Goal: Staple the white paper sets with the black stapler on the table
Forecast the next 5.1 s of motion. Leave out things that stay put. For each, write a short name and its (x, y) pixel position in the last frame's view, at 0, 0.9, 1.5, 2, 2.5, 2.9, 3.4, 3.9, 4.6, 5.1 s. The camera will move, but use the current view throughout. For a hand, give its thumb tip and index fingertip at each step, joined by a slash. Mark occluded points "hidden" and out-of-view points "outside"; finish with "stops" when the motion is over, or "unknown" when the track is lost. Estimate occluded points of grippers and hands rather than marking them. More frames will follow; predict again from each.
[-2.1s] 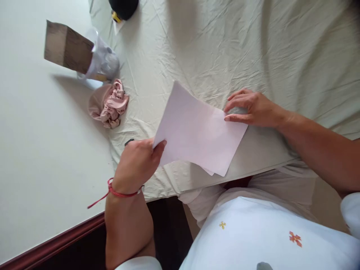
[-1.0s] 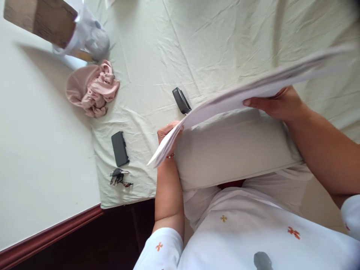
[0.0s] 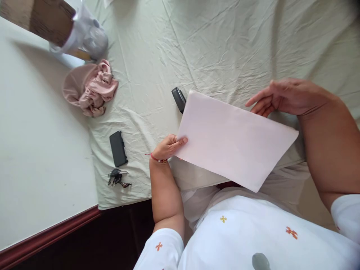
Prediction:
stack of white paper sheets: (232, 140) (238, 135) (241, 134) (241, 133) (240, 133) (242, 132) (242, 139) (227, 123) stops
left hand: (188, 139)/(182, 153) (185, 124)/(187, 120) (183, 118)/(181, 110) (181, 119)/(184, 107) (179, 124)/(186, 110) (180, 127)/(187, 109) (180, 119)/(180, 109) unknown
right hand: (265, 80)/(248, 104) (239, 110)/(239, 111) (240, 108)/(240, 110) (243, 105)/(239, 108) (243, 105)/(239, 107) (243, 105)/(239, 107) (240, 109)/(237, 111) (240, 101)/(239, 102) (239, 103)/(238, 100) (239, 102)/(236, 93)

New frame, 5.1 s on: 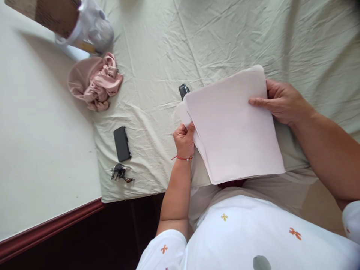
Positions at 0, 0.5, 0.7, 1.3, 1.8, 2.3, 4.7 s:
stack of white paper sheets: (233, 126) (234, 128) (234, 126) (233, 129) (234, 125) (233, 127) (217, 115)
left hand: (194, 123)/(194, 125) (186, 120)/(191, 120) (182, 120)/(191, 122) (190, 122)/(191, 120) (188, 121)/(188, 115) (186, 121)/(187, 115) (183, 118)/(177, 111)
right hand: (248, 102)/(245, 93) (247, 103)/(248, 105) (248, 103)/(249, 104) (247, 102)/(245, 97) (249, 98)/(246, 99) (249, 97)/(246, 93) unknown

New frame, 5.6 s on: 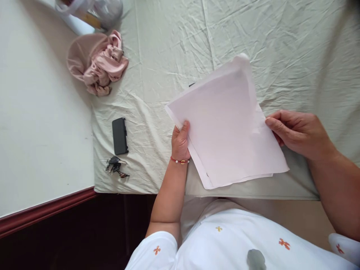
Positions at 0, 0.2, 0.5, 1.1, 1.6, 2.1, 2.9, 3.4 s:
stack of white paper sheets: (226, 126) (223, 127) (225, 127) (225, 130) (224, 127) (225, 131) (214, 110) (214, 94)
left hand: (188, 120)/(187, 115) (189, 120)/(188, 115) (191, 120)/(190, 115) (194, 118)/(193, 112) (191, 117)/(191, 112) (196, 117)/(194, 108) (170, 115)/(190, 109) (175, 117)/(181, 106)
right hand: (264, 121)/(266, 131) (259, 127)/(262, 132) (260, 123)/(263, 130) (262, 125)/(267, 129) (258, 127)/(265, 128) (259, 131)/(268, 138) (254, 152)/(253, 136) (269, 142)/(261, 124)

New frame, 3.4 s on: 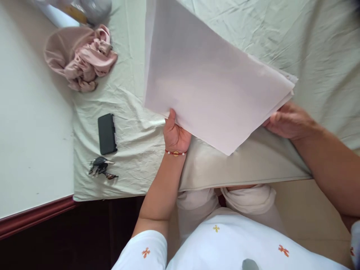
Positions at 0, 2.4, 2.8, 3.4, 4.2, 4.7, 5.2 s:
stack of white paper sheets: (211, 79) (239, 82) (257, 139) (256, 177) (260, 151) (260, 149) hidden
left hand: (171, 106)/(176, 95) (191, 122)/(186, 116) (196, 139)/(198, 134) (212, 157)/(209, 162) (186, 116)/(185, 114) (189, 118)/(192, 99) (186, 120)/(196, 103)
right hand: (267, 119)/(256, 108) (261, 115)/(266, 91) outside/(276, 88) (255, 139)/(250, 141) (262, 105)/(265, 110) (264, 105)/(266, 110) unknown

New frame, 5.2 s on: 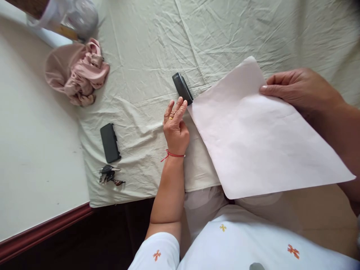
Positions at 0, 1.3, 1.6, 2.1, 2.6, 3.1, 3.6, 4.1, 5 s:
stack of white paper sheets: hidden (251, 134) (243, 114) (238, 109) (239, 110) (239, 109) (238, 110) (237, 112) (234, 114)
left hand: (181, 120)/(187, 102) (163, 112)/(180, 109) (197, 120)/(195, 133) (198, 119)/(190, 127) (191, 116)/(185, 111) (191, 116)/(187, 115) (196, 117)/(192, 121) (195, 118)/(181, 117) (193, 117)/(191, 114)

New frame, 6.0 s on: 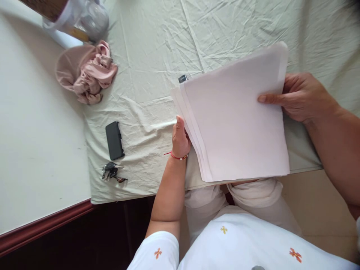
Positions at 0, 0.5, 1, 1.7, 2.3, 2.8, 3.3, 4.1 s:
stack of white paper sheets: (236, 116) (236, 117) (225, 102) (209, 84) (225, 52) (233, 69) (231, 62) (236, 100)
left hand: (176, 116)/(196, 115) (205, 127)/(203, 123) (197, 119)/(195, 115) (176, 109)/(174, 104) (171, 114)/(167, 111) (177, 120)/(169, 121) (186, 119)/(181, 117) (183, 124)/(174, 116)
right hand: (257, 101)/(256, 90) (258, 101)/(256, 91) (262, 95)/(256, 94) (249, 127)/(241, 114) (279, 90)/(292, 77) (296, 81)/(306, 68) (269, 99)/(276, 85) (258, 117)/(263, 104)

